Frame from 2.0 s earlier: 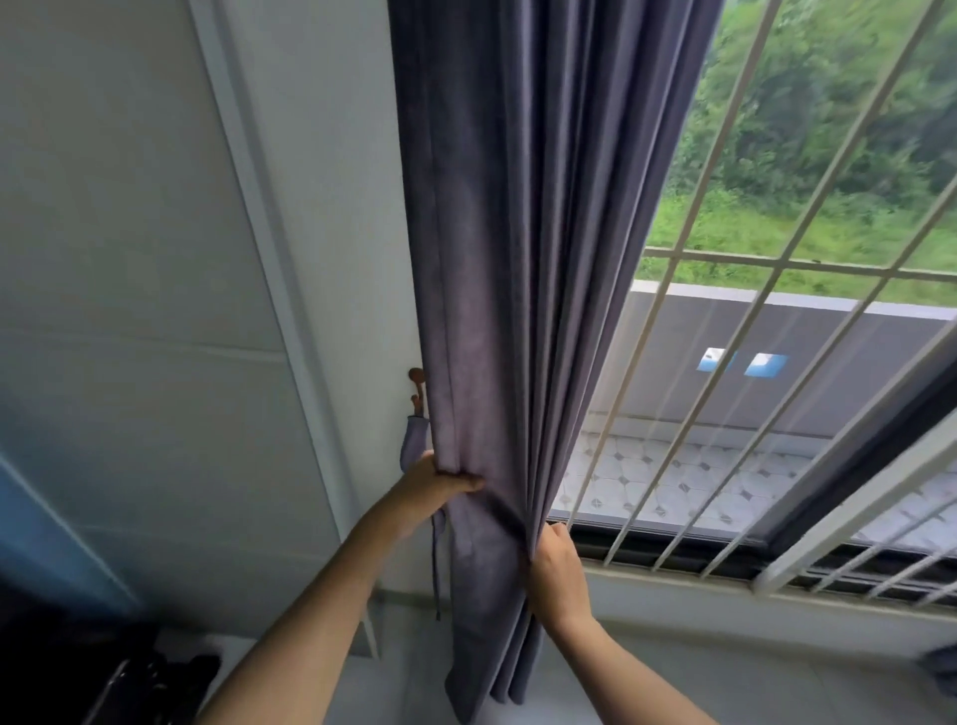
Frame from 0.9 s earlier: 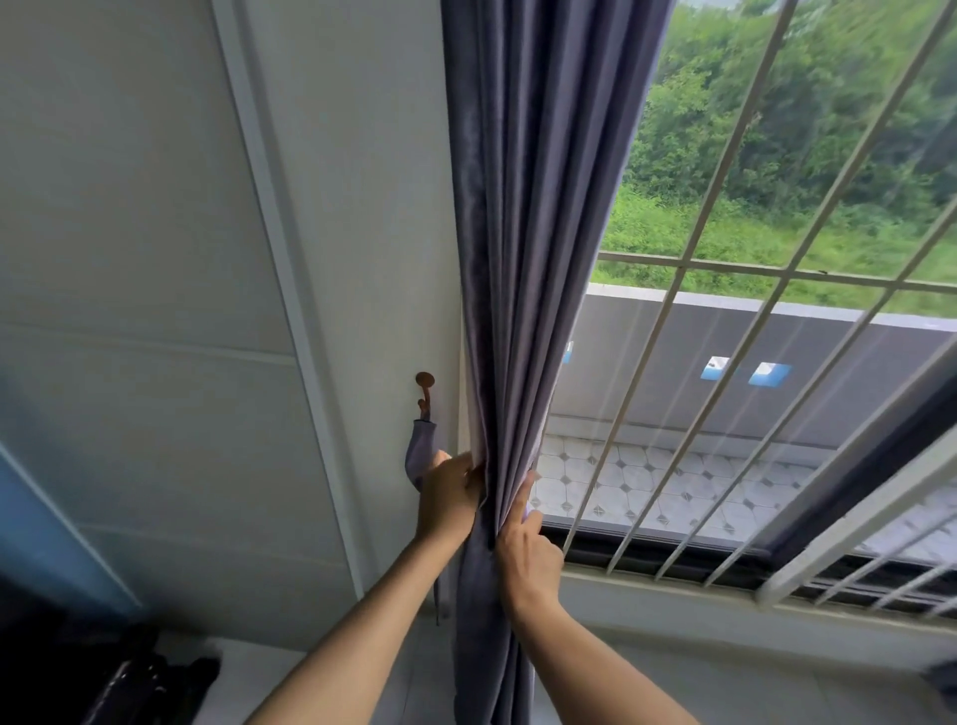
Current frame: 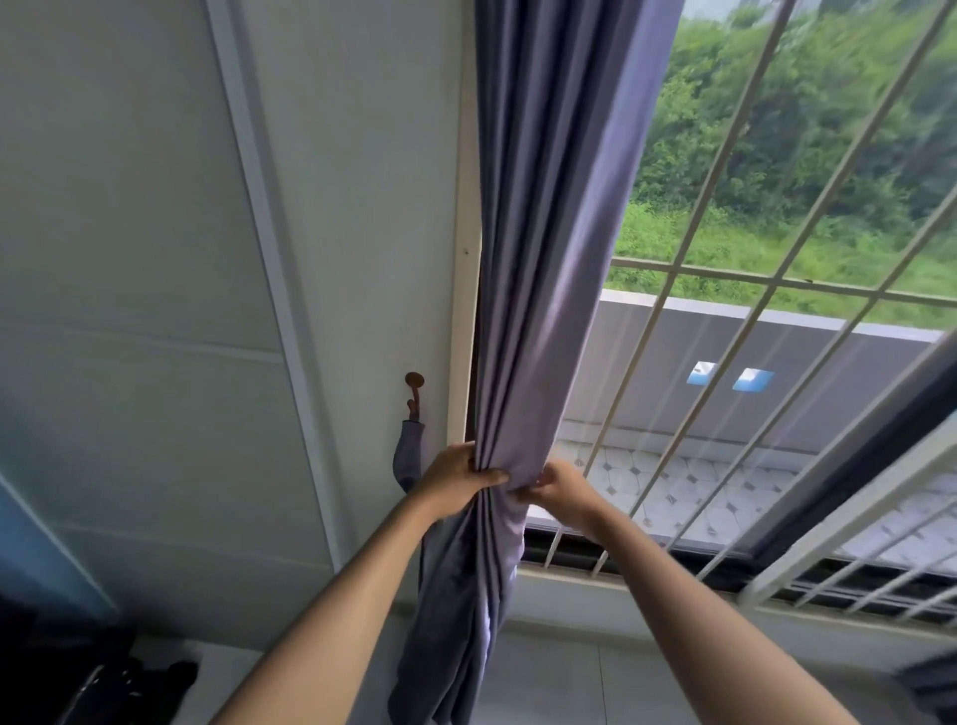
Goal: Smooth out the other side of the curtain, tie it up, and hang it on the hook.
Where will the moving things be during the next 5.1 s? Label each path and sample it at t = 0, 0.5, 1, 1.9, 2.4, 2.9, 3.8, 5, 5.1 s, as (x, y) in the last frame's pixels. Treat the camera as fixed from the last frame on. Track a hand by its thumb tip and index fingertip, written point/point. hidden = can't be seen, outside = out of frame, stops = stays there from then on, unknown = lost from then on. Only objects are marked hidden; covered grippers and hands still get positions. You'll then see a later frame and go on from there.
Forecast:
purple pleated curtain: (535, 321) (532, 307) (544, 305) (549, 313) (541, 309) (527, 339) (553, 329) (480, 317) (473, 321)
purple fabric tieback strap: (407, 463) (407, 463) (407, 463) (407, 463) (407, 463) (407, 463) (411, 461) (465, 529) (472, 532)
left hand: (512, 475)/(503, 453) (497, 480)/(498, 461) (526, 474)/(514, 460) (525, 465)/(521, 460) (518, 451)/(510, 451) (514, 455)/(503, 458) (417, 458)/(400, 438) (486, 559)/(495, 560) (499, 557)/(507, 559)
right hand: (509, 500)/(509, 482) (501, 500)/(500, 496) (524, 508)/(502, 472) (501, 493)/(513, 467) (496, 500)/(525, 471) (504, 480)/(517, 478) (499, 480)/(520, 481) (493, 495)/(498, 476) (494, 495)/(496, 475)

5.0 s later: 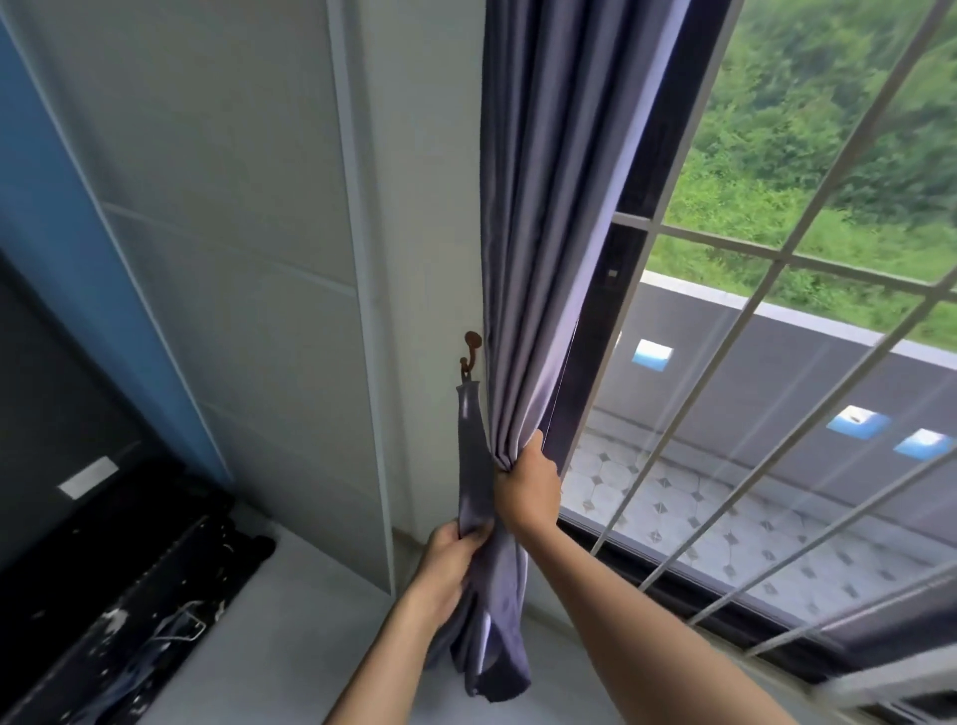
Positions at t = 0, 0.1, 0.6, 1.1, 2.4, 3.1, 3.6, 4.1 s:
purple pleated curtain: (541, 284) (534, 288) (529, 290) (548, 285) (568, 283) (575, 288) (553, 283) (545, 280)
purple fabric tieback strap: (476, 493) (481, 498) (494, 508) (490, 441) (486, 415) (488, 420) (484, 411) (552, 468)
left hand: (489, 529)/(498, 533) (503, 532)/(511, 536) (517, 521)/(517, 529) (512, 454)/(493, 409) (544, 440)/(524, 432) (559, 438)/(534, 431) (534, 433)/(521, 453) (532, 434)/(517, 441)
right hand: (513, 470)/(523, 452) (514, 470)/(523, 451) (493, 478)/(518, 445) (518, 461)/(527, 436) (541, 455)/(543, 441) (549, 462)/(536, 462) (533, 493)/(546, 473) (568, 453)/(584, 451)

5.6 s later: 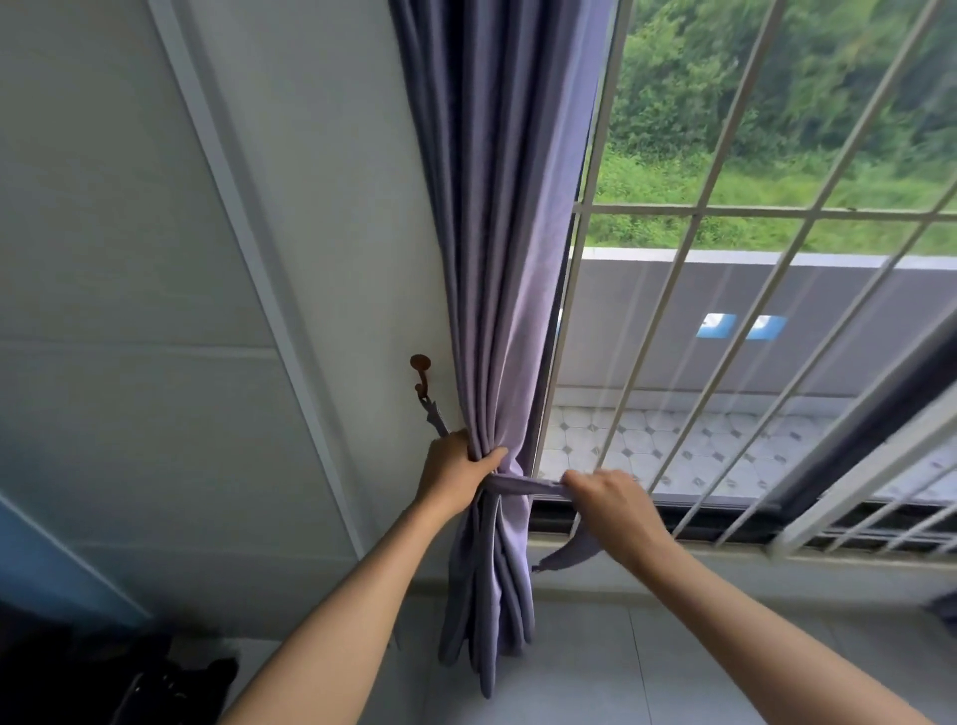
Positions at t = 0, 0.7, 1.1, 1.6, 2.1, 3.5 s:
purple fabric tieback strap: (526, 486) (515, 474) (503, 478) (496, 470) (487, 470) (489, 478)
left hand: (502, 446)/(488, 454) (511, 454)/(495, 459) (506, 455)/(496, 453) (475, 446)/(490, 444) (480, 447)/(473, 454) (427, 439)/(438, 438)
right hand: (558, 569)/(583, 509) (523, 419)/(536, 419) (500, 492)/(484, 443) (495, 477)/(488, 447) (488, 474)/(492, 446) (493, 496)/(501, 496)

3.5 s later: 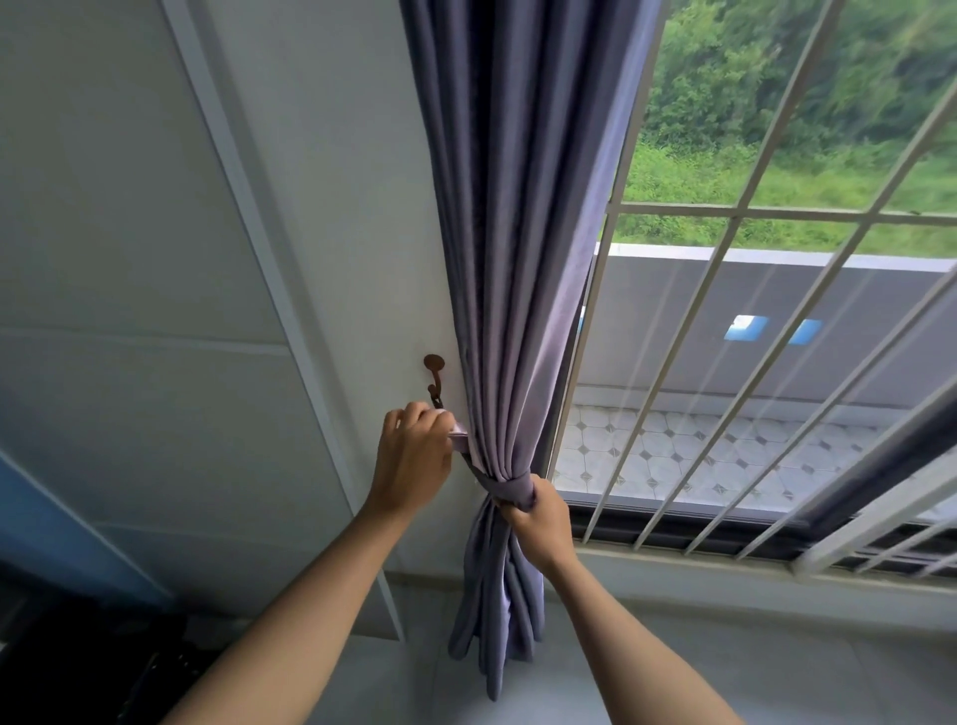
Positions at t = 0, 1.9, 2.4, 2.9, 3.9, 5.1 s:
purple pleated curtain: (517, 292) (503, 305) (517, 304) (532, 308) (553, 292) (537, 296)
purple fabric tieback strap: (501, 486) (451, 475) (478, 494) (490, 499) (527, 498) (500, 490)
left hand: (437, 444)/(449, 443) (354, 544)/(372, 495) (421, 626)/(446, 552) (539, 660)/(534, 570) (512, 508)/(507, 491) (502, 514)/(504, 500)
right hand: (504, 504)/(513, 504) (503, 511)/(502, 503) (491, 517)/(504, 507) (498, 540)/(504, 536) (583, 508)/(591, 518) (498, 516)/(500, 461)

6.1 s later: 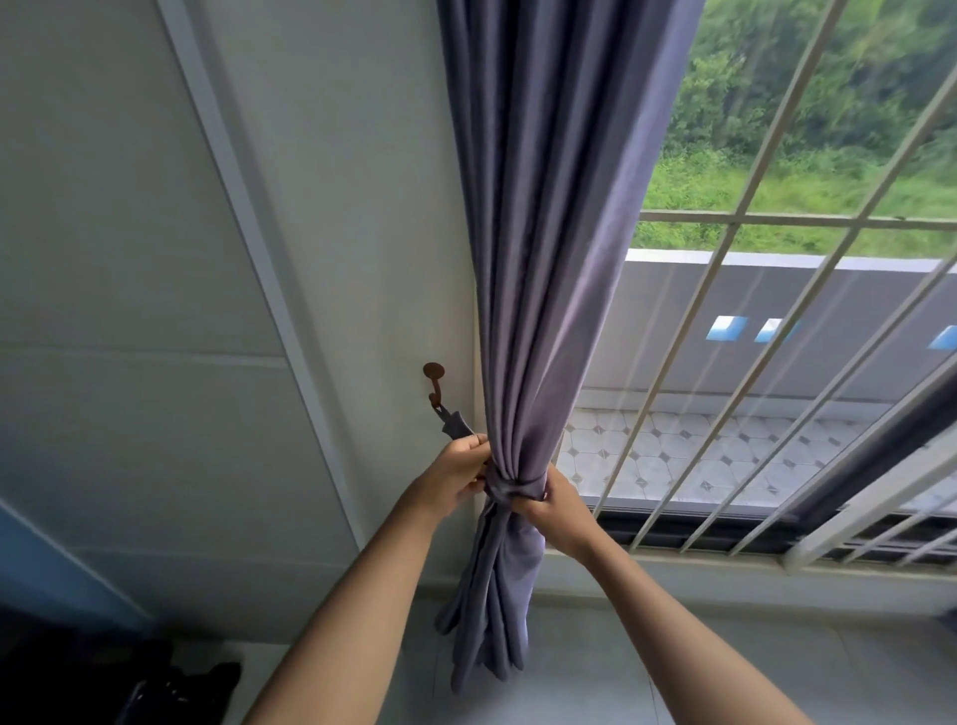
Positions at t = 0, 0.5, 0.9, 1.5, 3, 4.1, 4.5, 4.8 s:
purple pleated curtain: (543, 299) (558, 302) (565, 299) (571, 291) (564, 292) (543, 282) (560, 281) (554, 256)
purple fabric tieback strap: (511, 487) (518, 486) (495, 460) (491, 445) (494, 449) (513, 466) stops
left hand: (505, 450)/(509, 457) (505, 452)/(510, 444) (447, 417)/(456, 416) (427, 396)/(418, 399) (435, 425)/(426, 415) (508, 438)/(505, 418) (500, 436)/(501, 436) (509, 448)/(501, 433)
right hand: (506, 499)/(507, 467) (511, 496)/(536, 474) (517, 491)/(541, 471) (513, 481)/(537, 464) (505, 488)/(520, 448) (523, 440)/(527, 436) (571, 448)/(579, 461) (528, 458)/(537, 458)

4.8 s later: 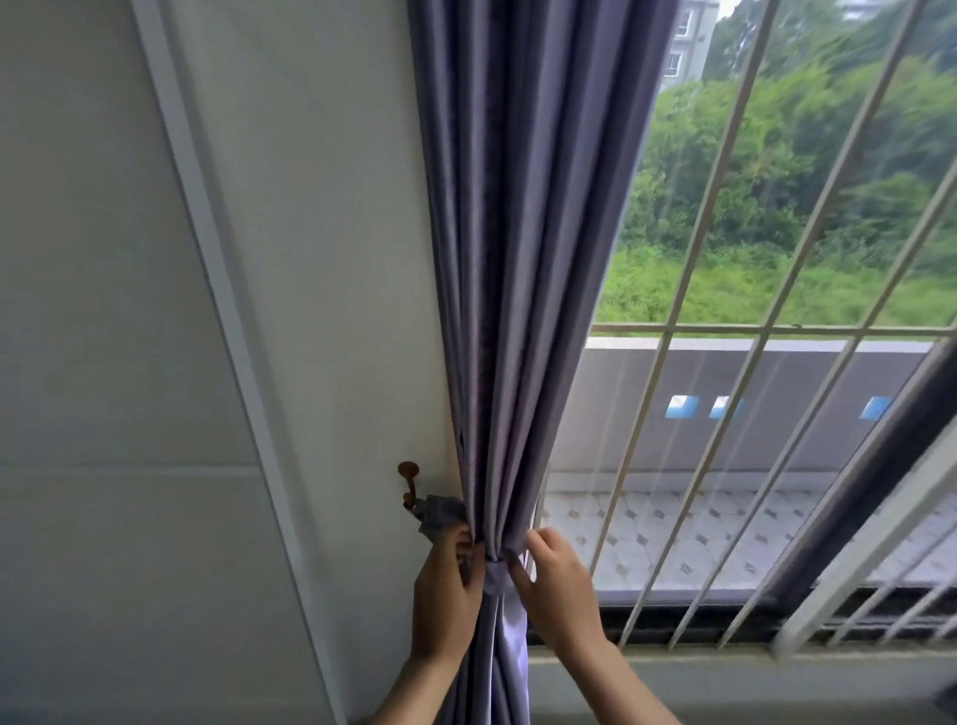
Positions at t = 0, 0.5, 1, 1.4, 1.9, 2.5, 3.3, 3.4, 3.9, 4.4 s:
purple pleated curtain: (517, 359) (529, 362) (522, 366) (520, 373) (511, 376) (523, 380) (511, 378) (510, 379) (501, 385) (458, 391)
left hand: (486, 548)/(476, 532) (494, 547)/(498, 548) (501, 560)/(496, 547) (494, 586)/(484, 584) (497, 604)/(482, 603) (478, 617)/(470, 593) (477, 626)/(460, 636) (494, 646)/(460, 650) (457, 627)/(448, 631) (586, 635)/(574, 631)
right hand: (504, 557)/(513, 557) (519, 545)/(520, 550) (539, 558)/(536, 543) (535, 570)/(539, 573) (498, 599)/(506, 602) (537, 602)/(532, 606) (529, 607)/(530, 617) (524, 610)/(531, 620) (533, 643)/(531, 655) (611, 647)/(629, 645)

